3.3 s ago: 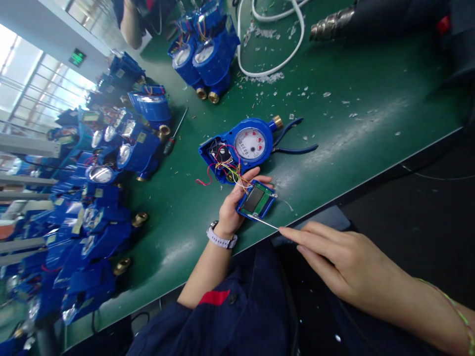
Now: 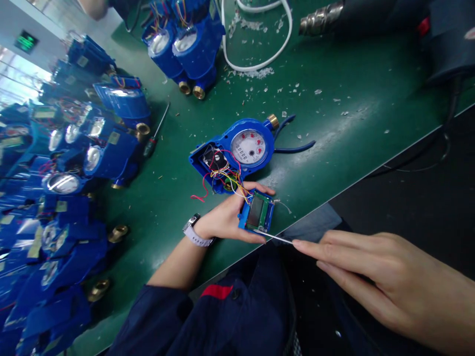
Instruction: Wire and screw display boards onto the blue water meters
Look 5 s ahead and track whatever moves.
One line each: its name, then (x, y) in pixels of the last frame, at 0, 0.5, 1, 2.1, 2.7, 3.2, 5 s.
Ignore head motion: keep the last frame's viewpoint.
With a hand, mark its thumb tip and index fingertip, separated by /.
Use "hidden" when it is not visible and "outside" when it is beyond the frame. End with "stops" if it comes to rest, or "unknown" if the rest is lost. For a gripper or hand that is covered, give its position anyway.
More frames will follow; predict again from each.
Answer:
LCD display board in blue frame: (257, 213) (255, 215) (257, 225) (257, 200) (250, 202) (250, 214) (250, 214)
green-handled screwdriver: (298, 244) (298, 247) (298, 250) (342, 166) (326, 119) (331, 120) (331, 120)
left hand: (262, 249)/(268, 192) (264, 252)/(266, 193) (263, 255)/(270, 199) (271, 219)/(263, 173) (271, 221)/(236, 168) (124, 287)/(188, 226) (235, 266)/(202, 216)

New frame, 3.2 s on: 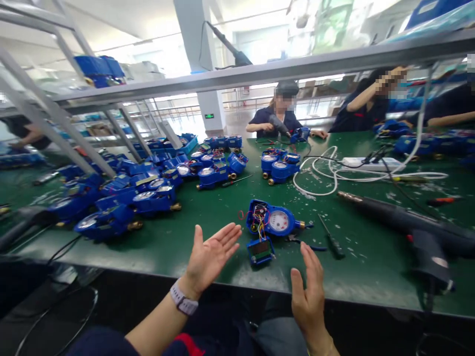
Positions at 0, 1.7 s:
left hand: (198, 223)/(234, 226) (246, 255)/(249, 223)
right hand: (293, 270)/(300, 247) (304, 240)/(307, 227)

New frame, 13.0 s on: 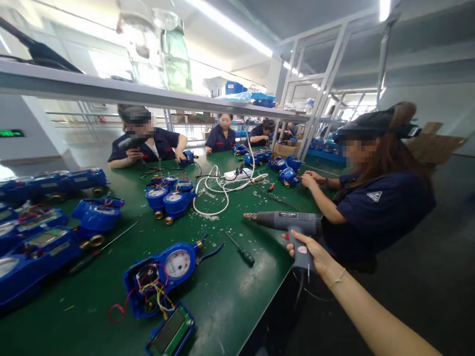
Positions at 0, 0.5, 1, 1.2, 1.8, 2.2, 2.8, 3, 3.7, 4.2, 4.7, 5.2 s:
LCD display board in blue frame: (171, 332) (171, 332) (171, 332) (171, 332) (176, 329) (181, 329) (172, 342) (170, 339) (169, 339) (168, 342) (169, 348) (170, 347)
green-handled screwdriver: (240, 249) (240, 249) (240, 249) (243, 252) (229, 306) (203, 314) (215, 352) outside outside (201, 345) (204, 349) (206, 352)
dark gray heat gun: (293, 222) (274, 210) stops
right hand: (289, 232)/(285, 235) (277, 216)/(278, 220) (239, 258)/(237, 242) (246, 256)/(241, 248) (231, 317)/(227, 311) (202, 325)/(198, 316) outside/(210, 350) outside outside (209, 348)/(190, 355) unknown

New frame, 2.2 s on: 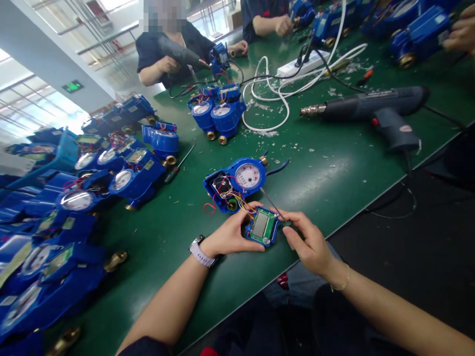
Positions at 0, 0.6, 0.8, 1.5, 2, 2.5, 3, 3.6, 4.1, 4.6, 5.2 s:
LCD display board in blue frame: (262, 225) (257, 232) (255, 230) (254, 230) (254, 231) (255, 235) stops
green-handled screwdriver: (283, 219) (306, 248) (303, 259) (295, 250) (291, 241) (293, 243) (294, 245) (297, 252) (292, 249) (290, 246) (289, 243)
left hand: (267, 252)/(264, 205) (264, 258)/(260, 211) (262, 254)/(258, 210) (260, 256)/(260, 211) (260, 260)/(260, 212) (265, 262)/(260, 215) (265, 264)/(261, 213) (262, 263)/(262, 213) (262, 273)/(264, 217) (264, 271)/(263, 216) (263, 270)/(263, 213)
right hand: (284, 226)/(277, 219) (316, 261)/(302, 247) (315, 270)/(292, 253) (308, 256)/(285, 254) (300, 244)/(282, 246) unknown

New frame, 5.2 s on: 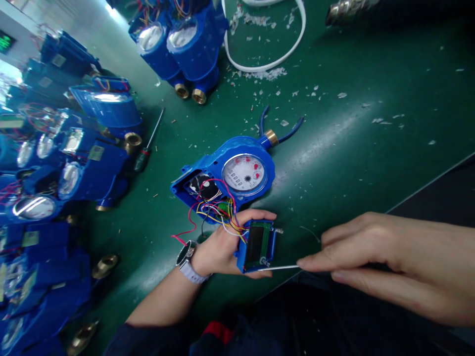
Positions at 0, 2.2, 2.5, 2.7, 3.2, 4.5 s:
green-handled screwdriver: (307, 266) (309, 286) (305, 283) (304, 281) (295, 279) hidden
left hand: (268, 285)/(265, 214) (277, 276)/(266, 219) (276, 276)/(267, 219) (275, 274)/(266, 219) (276, 280)/(267, 222) (277, 286)/(263, 220)
right hand: (329, 276)/(298, 285) (349, 307)/(298, 282) (339, 299)/(293, 280) (329, 298)/(289, 284) (318, 290)/(284, 279) (288, 282)/(251, 267)

